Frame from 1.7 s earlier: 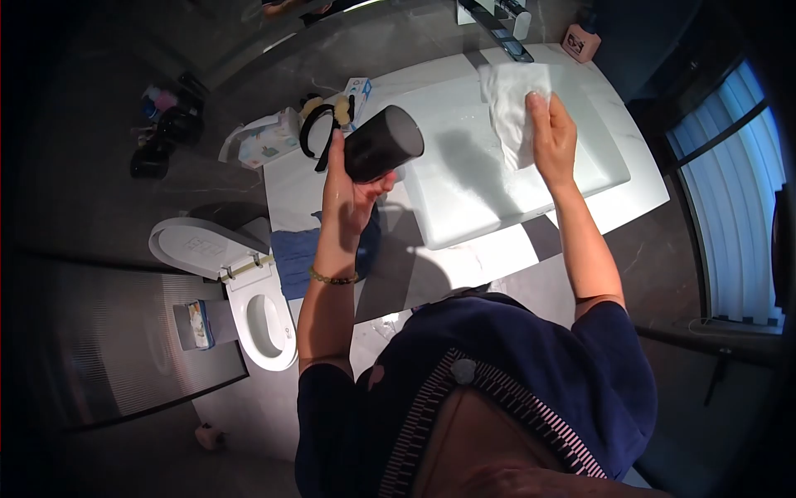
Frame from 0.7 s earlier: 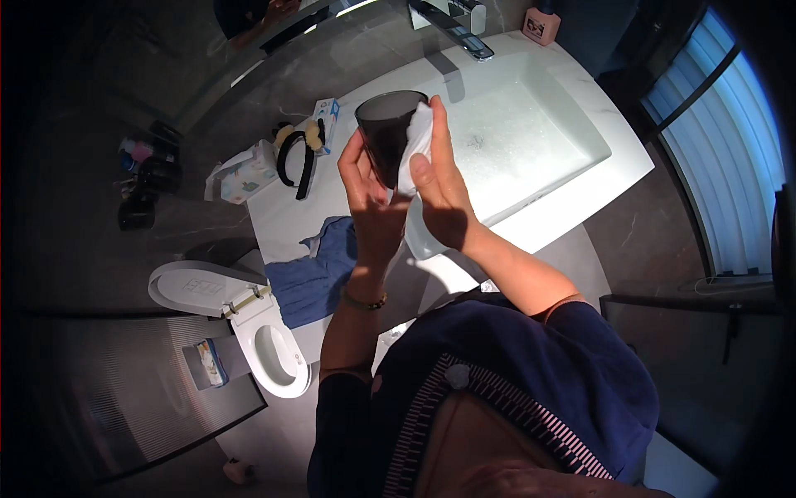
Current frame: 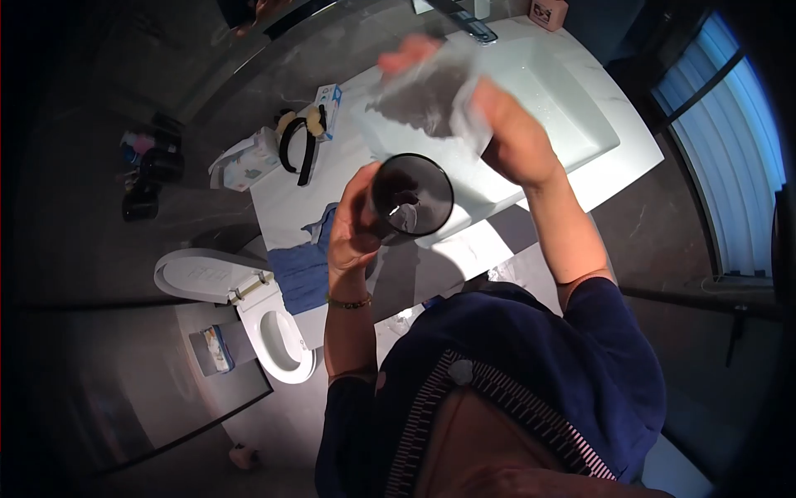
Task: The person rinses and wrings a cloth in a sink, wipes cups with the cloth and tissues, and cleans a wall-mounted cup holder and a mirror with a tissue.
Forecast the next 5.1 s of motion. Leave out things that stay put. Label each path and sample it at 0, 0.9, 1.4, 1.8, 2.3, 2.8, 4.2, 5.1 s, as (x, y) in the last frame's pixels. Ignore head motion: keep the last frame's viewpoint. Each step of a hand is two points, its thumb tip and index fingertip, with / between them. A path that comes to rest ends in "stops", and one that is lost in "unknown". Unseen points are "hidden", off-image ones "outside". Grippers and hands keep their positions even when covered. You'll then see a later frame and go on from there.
dark translucent cup: (409, 197) (313, 274) (325, 253) (346, 237) (345, 238) (339, 209) (129, 200) (151, 178)
white tissue: (423, 102) (349, 155) hidden hidden hidden hidden (359, 204) (378, 202)
left hand: (382, 244)/(375, 159) (306, 321)/(256, 264) (314, 292)/(294, 222) (322, 280)/(312, 218) (325, 284)/(290, 234) (283, 214)/(290, 183) (128, 203)/(107, 207) (147, 185)/(131, 178)
right hand: (460, 102)/(410, 61) (365, 157)/(334, 144) (352, 282)/(317, 280) (365, 253)/(363, 254) (353, 264)/(329, 265) (331, 247)/(301, 242) (377, 201)/(354, 189) (394, 201)/(376, 189)

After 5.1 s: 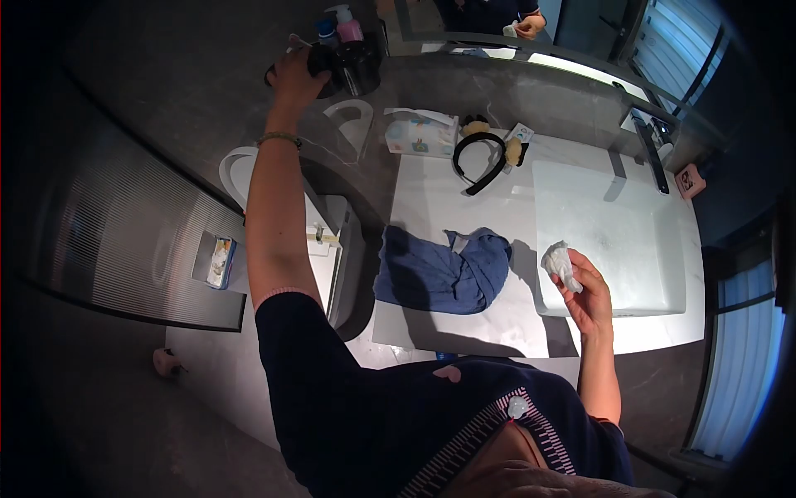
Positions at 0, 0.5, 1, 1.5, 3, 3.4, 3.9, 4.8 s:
dark translucent cup: (280, 77) (289, 82) (251, 66) (393, 111) (528, 230) (554, 212) (561, 229) (542, 248)
white tissue: (560, 264) (555, 266) (555, 269) (542, 183) (645, 200) (620, 208) (595, 202) (603, 228)
left hand: (322, 69)/(308, 48) (291, 72)/(269, 67) (259, 60)/(230, 58) (379, 111)/(376, 99) (543, 231)/(543, 228) (568, 212)/(556, 204) (578, 236)/(562, 221) (552, 225)/(559, 229)
right hand: (575, 272)/(564, 253) (569, 274)/(559, 256) (568, 274)/(560, 258) (559, 189)/(549, 161) (655, 208)/(649, 198) (628, 222)/(618, 209) (604, 208)/(593, 194) (595, 254)/(592, 228)

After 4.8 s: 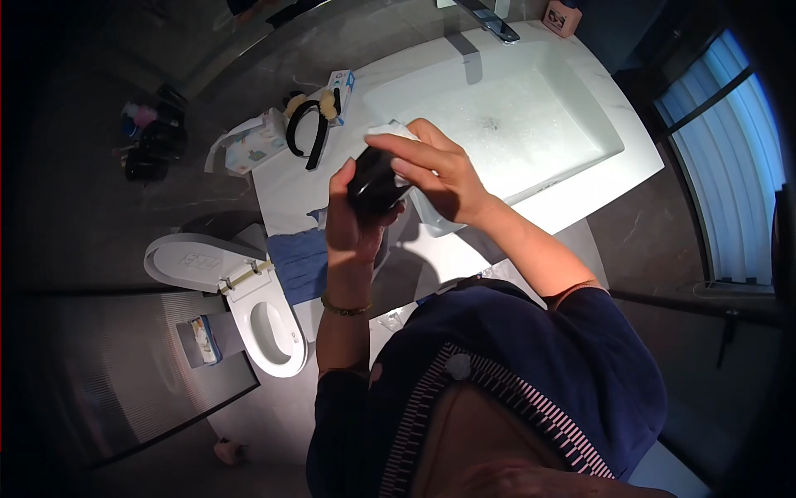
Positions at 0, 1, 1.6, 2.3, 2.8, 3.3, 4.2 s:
dark translucent cup: (378, 182) (372, 160) (417, 184) (421, 179) (377, 148) (364, 137) (326, 143)
white tissue: (392, 132) (409, 150) (420, 140) (452, 114) (437, 105) (369, 134) (363, 167)
left hand: (346, 164)/(373, 156) (359, 180)/(365, 156) (434, 213)/(401, 151) (427, 204)/(399, 151) (349, 157)/(383, 136) (333, 156)/(362, 134) (298, 154)/(327, 128)
right hand: (400, 164)/(376, 141) (411, 152)/(393, 131) (416, 135)/(399, 125) (451, 90)/(438, 84) (431, 108)/(429, 85) (395, 157)/(382, 133) (384, 192)/(361, 180)

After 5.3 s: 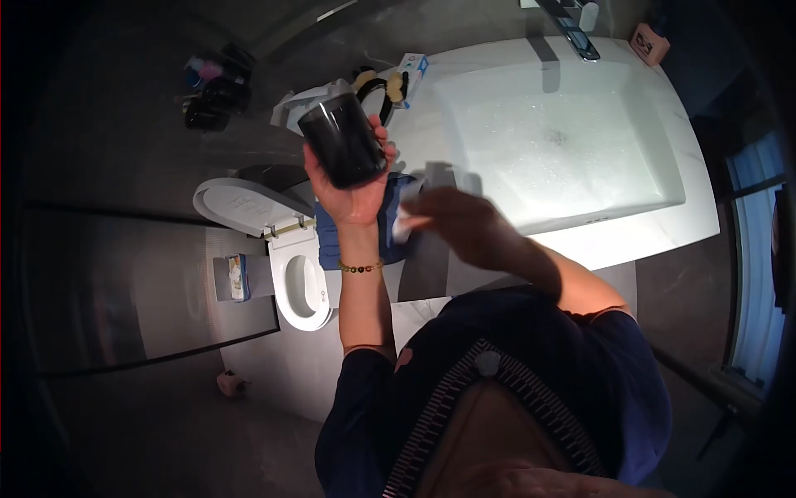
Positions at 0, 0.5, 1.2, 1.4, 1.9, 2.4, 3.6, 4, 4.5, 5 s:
dark translucent cup: (342, 141) (380, 168) (358, 168) (383, 185) (316, 189) (263, 218) (223, 235) (226, 226) stops
white tissue: (403, 223) (383, 114) (387, 189) (374, 185) (382, 235) (271, 218) (222, 110) hidden hidden hidden
left hand: (308, 143)/(353, 109) (332, 165)/(389, 131) (311, 172)/(364, 135) (333, 178)/(380, 148) (283, 197)/(318, 154) (235, 222)/(260, 193) (211, 237)/(224, 223) (213, 225)/(228, 213) stops
right hand: (435, 220)/(410, 218) (418, 143)/(387, 123) (424, 202)/(406, 187) (421, 199)/(396, 190) (410, 246)/(388, 246) (275, 232)/(270, 214) (215, 122)/(218, 121) (201, 144)/(203, 141) (183, 115)/(186, 113) (190, 115)/(190, 114)

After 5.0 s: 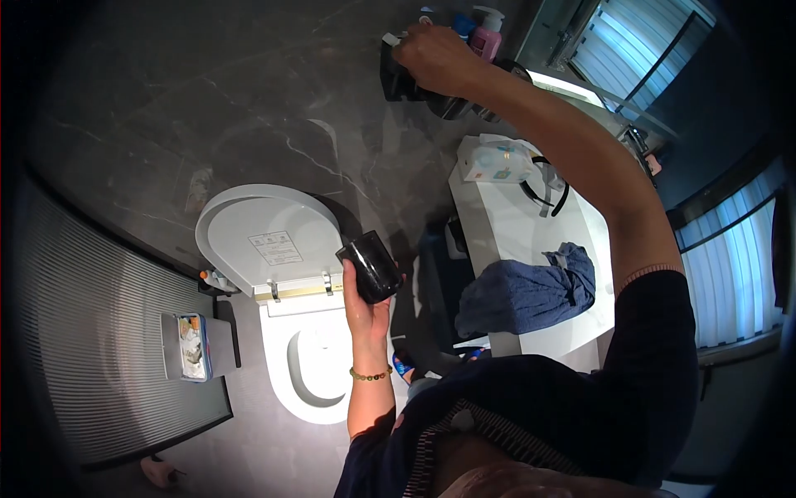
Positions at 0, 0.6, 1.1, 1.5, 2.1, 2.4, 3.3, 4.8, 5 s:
dark translucent cup: (449, 105) (449, 105) (449, 105) (449, 105) (449, 105) (451, 80) (388, 260) (386, 269) (382, 270)
dark translucent cup: (369, 266) (373, 267) (369, 279) (372, 279) (371, 178) (403, 198) (411, 329) (408, 325) (404, 325)
white tissue: hidden hidden (394, 87) (423, 103) (474, 137) (453, 106) (447, 278) (423, 94) (436, 129)
left hand: (345, 263)/(365, 252) (349, 264)/(370, 251) (346, 278)/(364, 266) (347, 277)/(369, 264) (373, 192)/(347, 173) (385, 188)/(371, 172) (376, 283)/(385, 260) (385, 283)/(392, 268) (380, 283)/(388, 267)
right hand: (413, 56)/(414, 55) (417, 65)/(421, 62) (417, 86)/(420, 83) (411, 134)/(414, 133) (457, 148)/(462, 136) (448, 88)/(482, 54) (435, 270)/(433, 267) (438, 107)/(427, 101) (455, 140)/(443, 135)

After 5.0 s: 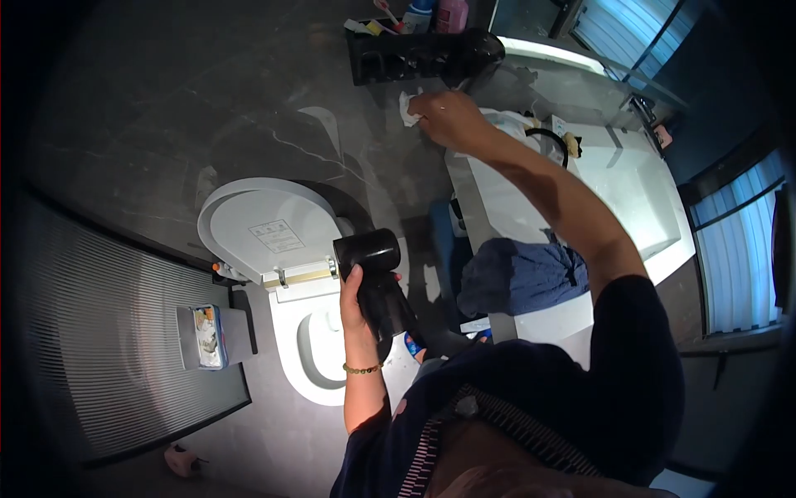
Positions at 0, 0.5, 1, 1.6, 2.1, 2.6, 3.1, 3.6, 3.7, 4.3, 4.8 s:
dark translucent cup: (367, 253) (377, 251) (374, 269) (432, 280) (418, 286) (426, 279) (418, 263) (361, 280) (353, 281) (343, 272) (346, 270)
dark translucent cup: (387, 308) (393, 306) (383, 323) (447, 335) (437, 341) (448, 333) (436, 314) (379, 328) (371, 330) (359, 319) (362, 318)
white tissue: (409, 108) (400, 57) (619, 164) (598, 221) (645, 175) (654, 162) (630, 140) (397, 79) (390, 76) (415, 99) (396, 81)
left hand: (359, 267)/(371, 250) (368, 265)/(379, 251) (361, 277)/(378, 269) (429, 289)/(430, 276) (414, 301)/(412, 284) (424, 296)/(416, 276) (410, 273)/(419, 266) (359, 291)/(356, 276) (347, 292)/(346, 276) (333, 280)/(340, 268) (336, 278)/(341, 267)
right hand: (429, 118)/(418, 114) (395, 84)/(398, 87) (614, 171)/(621, 169) (597, 221)/(595, 222) (651, 170)/(647, 172) (654, 166)/(650, 164) (634, 151)/(630, 140) (412, 92)/(397, 77) (404, 79)/(389, 66) (437, 103)/(425, 100) (411, 78)/(404, 78)

